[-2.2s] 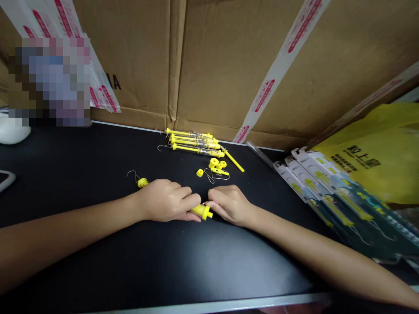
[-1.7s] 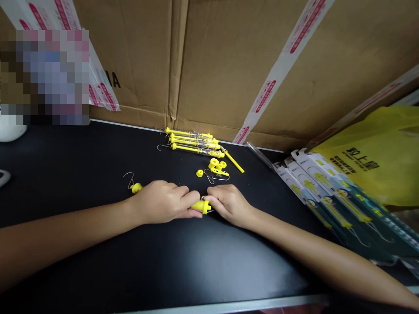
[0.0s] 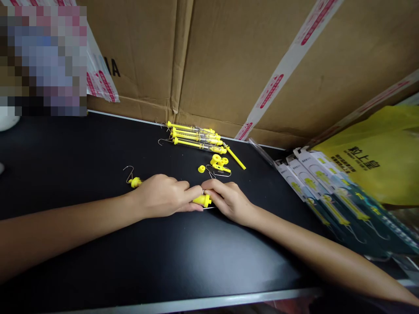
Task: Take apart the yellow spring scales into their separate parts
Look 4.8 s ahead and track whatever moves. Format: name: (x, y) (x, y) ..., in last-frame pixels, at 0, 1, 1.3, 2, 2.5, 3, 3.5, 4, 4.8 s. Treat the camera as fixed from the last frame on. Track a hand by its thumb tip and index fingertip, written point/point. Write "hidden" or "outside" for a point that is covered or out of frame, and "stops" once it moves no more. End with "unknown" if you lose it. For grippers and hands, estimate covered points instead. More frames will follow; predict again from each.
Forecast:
yellow spring scale body with hook: (165, 191) (162, 178) (163, 178) (164, 175) (164, 175) (167, 179) (169, 182) (168, 181) (162, 176)
metal wire hook: (209, 201) (210, 188) (206, 192) (200, 182) (200, 178) (201, 175) (202, 171) stops
yellow end cap: (203, 200) (197, 181) (198, 180) (199, 172) (201, 173) (204, 180) (206, 188) (208, 187) (216, 183)
left hand: (201, 208)/(189, 193) (196, 188)/(185, 176) (192, 184)/(187, 176) (184, 177)/(188, 170) (186, 178)/(189, 172) (189, 183)/(193, 177) (193, 192)/(201, 182) (191, 189)/(197, 180) (186, 182)/(187, 176)
right hand: (206, 194)/(201, 193) (210, 184)/(208, 183) (211, 182)/(205, 177) (207, 195)/(196, 189) (206, 197)/(192, 184) (206, 189)/(205, 171) (205, 196)/(206, 184) (208, 193)/(208, 184) (214, 187)/(215, 183)

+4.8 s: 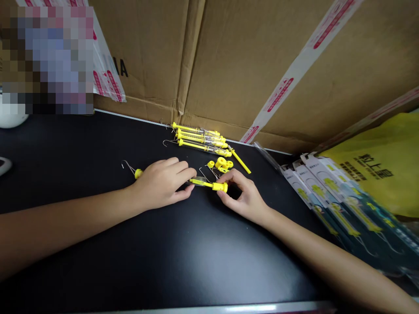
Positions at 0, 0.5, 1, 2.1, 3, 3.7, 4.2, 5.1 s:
yellow spring scale body with hook: (167, 178) (162, 178) (161, 179) (147, 178) stops
yellow end cap: (221, 187) (218, 193) (219, 192) (214, 193) (213, 193) (212, 198) (220, 189) (220, 173)
clear plastic tube: (195, 181) (187, 182) hidden (170, 179) (170, 179) hidden hidden hidden
left hand: (191, 184)/(192, 178) (189, 184)/(191, 175) (191, 184)/(195, 181) (200, 247)/(192, 232) (204, 231)/(191, 220) (199, 197)/(197, 194) (195, 194)/(194, 193) (197, 196)/(192, 193)
right hand: (219, 191)/(220, 186) (217, 196)/(213, 192) (219, 194)/(215, 192) (214, 196)/(209, 190) (214, 196)/(210, 191) (212, 203)/(209, 195) (220, 193)/(220, 183) (218, 175)/(224, 174)

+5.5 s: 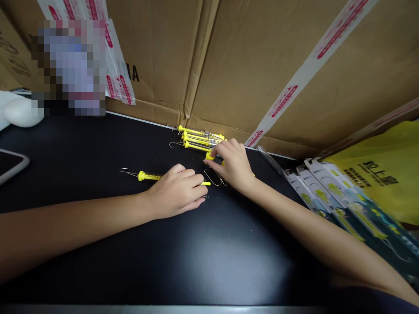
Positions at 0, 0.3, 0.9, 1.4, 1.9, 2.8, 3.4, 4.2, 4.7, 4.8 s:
yellow spring scale body with hook: (156, 177) (162, 181) (164, 180) (166, 178) (167, 181) (172, 180) (180, 171) (178, 180) (184, 177) (188, 177)
small dark coil spring: (206, 196) (206, 196) (211, 191) (217, 183) hidden hidden hidden hidden hidden hidden
clear plastic tube: hidden hidden hidden hidden (195, 190) (202, 188) (200, 175) (208, 192) (210, 180) (215, 177)
yellow slotted adjuster stem: (205, 183) (205, 184) (204, 183) (203, 182) (203, 193) (209, 191) (208, 176) (210, 192) (218, 180) (227, 176)
left hand: (203, 196)/(200, 193) (205, 195)/(201, 191) (207, 191)/(206, 187) (198, 181)/(201, 181) (198, 193)/(200, 188) (202, 192)/(207, 185) (204, 179)/(210, 169) (207, 196)/(212, 188) (202, 186)/(206, 173) (199, 182)/(204, 169)
right hand: (207, 160)/(214, 158) (213, 165)/(215, 163) (214, 192)/(215, 192) (220, 182)/(219, 185) (191, 154)/(185, 155) (228, 182)/(222, 178) (259, 166)/(239, 175) (224, 194)/(218, 188) (230, 185)/(229, 183) (239, 178)/(236, 177)

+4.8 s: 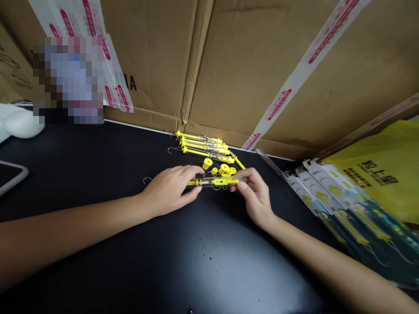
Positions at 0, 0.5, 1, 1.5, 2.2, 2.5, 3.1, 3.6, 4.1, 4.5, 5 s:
clear plastic tube: (213, 182) (226, 177) (232, 180) (230, 179) (237, 178) (255, 163) (250, 157) (237, 172) (240, 170) (249, 163) (266, 167)
yellow slotted adjuster stem: (225, 181) (229, 177) (227, 181) (227, 180) (229, 180) (227, 178) (209, 191) (208, 191) (209, 191) (209, 191) (214, 193)
thin yellow strip: (240, 164) (240, 164) (240, 164) (240, 164) (240, 164) (240, 164) (240, 164) (257, 168) (275, 174) stops
left hand: (198, 188)/(203, 175) (199, 186)/(201, 178) (202, 189)/(206, 178) (197, 187)/(200, 180) (201, 191)/(203, 177) (200, 189)/(202, 183) (200, 190)/(203, 184) (201, 191)/(203, 185) (200, 190)/(203, 184) (200, 190)/(203, 184) (203, 197)/(209, 191)
right hand: (238, 183)/(235, 182) (249, 175)/(245, 175) (237, 183)/(230, 176) (236, 180)/(229, 175) (229, 185)/(225, 174) (255, 166)/(248, 163) (250, 163)/(250, 153) (240, 170)/(243, 162) (237, 177)/(234, 166) (254, 172)/(251, 159) (217, 210)/(212, 190)

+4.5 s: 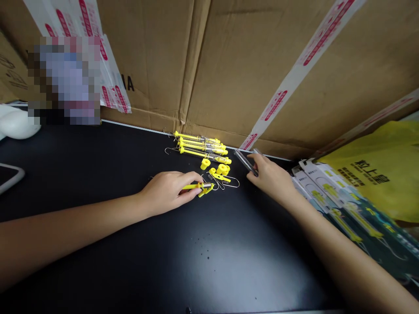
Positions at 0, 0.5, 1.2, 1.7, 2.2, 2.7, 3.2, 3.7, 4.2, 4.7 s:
yellow spring scale body with hook: (184, 188) (186, 191) (180, 187) (176, 188) (177, 190) stops
clear plastic tube: (246, 163) (262, 166) stops
yellow slotted adjuster stem: (206, 191) (211, 193) (219, 195) (217, 194) (214, 196) (218, 199) (215, 202) (212, 201) (218, 201) (217, 202)
left hand: (198, 190)/(201, 184) (201, 197)/(206, 191) (195, 194)/(205, 186) (201, 197)/(202, 193) (202, 199)/(201, 197) (202, 200)/(201, 198) (204, 204)/(200, 200) (203, 202)/(199, 200) (202, 201)/(200, 200) (201, 198)/(196, 200)
right hand: (251, 172)/(248, 158) (214, 210)/(210, 190) (214, 196)/(213, 194) (215, 196)/(213, 197) (219, 199)/(213, 194) (214, 204)/(211, 197) (214, 206)/(208, 204) (215, 203)/(211, 209) (214, 206)/(214, 203) (213, 207)/(210, 204)

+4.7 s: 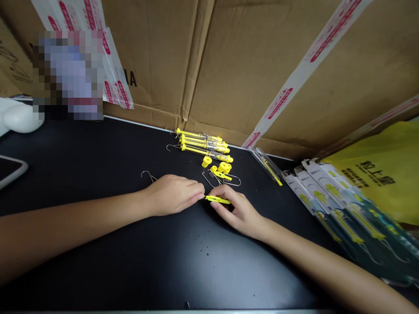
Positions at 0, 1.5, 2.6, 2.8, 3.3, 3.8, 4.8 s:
yellow spring scale body with hook: (175, 188) (176, 188) (176, 184) (177, 184) (178, 182) (174, 183) (173, 176)
yellow slotted adjuster stem: (217, 200) (212, 196) (214, 197) (213, 197) (213, 197) (211, 194) (209, 204)
left hand: (201, 196)/(196, 198) (204, 198)/(199, 195) (204, 196)/(201, 194) (203, 196)/(199, 195) (205, 196)/(200, 194) (202, 193)/(199, 192) (199, 185)/(195, 184)
right hand: (213, 205)/(210, 201) (213, 201)/(211, 202) (211, 203)/(210, 194) (210, 201)/(210, 197) (211, 201)/(210, 196) (214, 199)/(212, 201) (215, 205)/(215, 210)

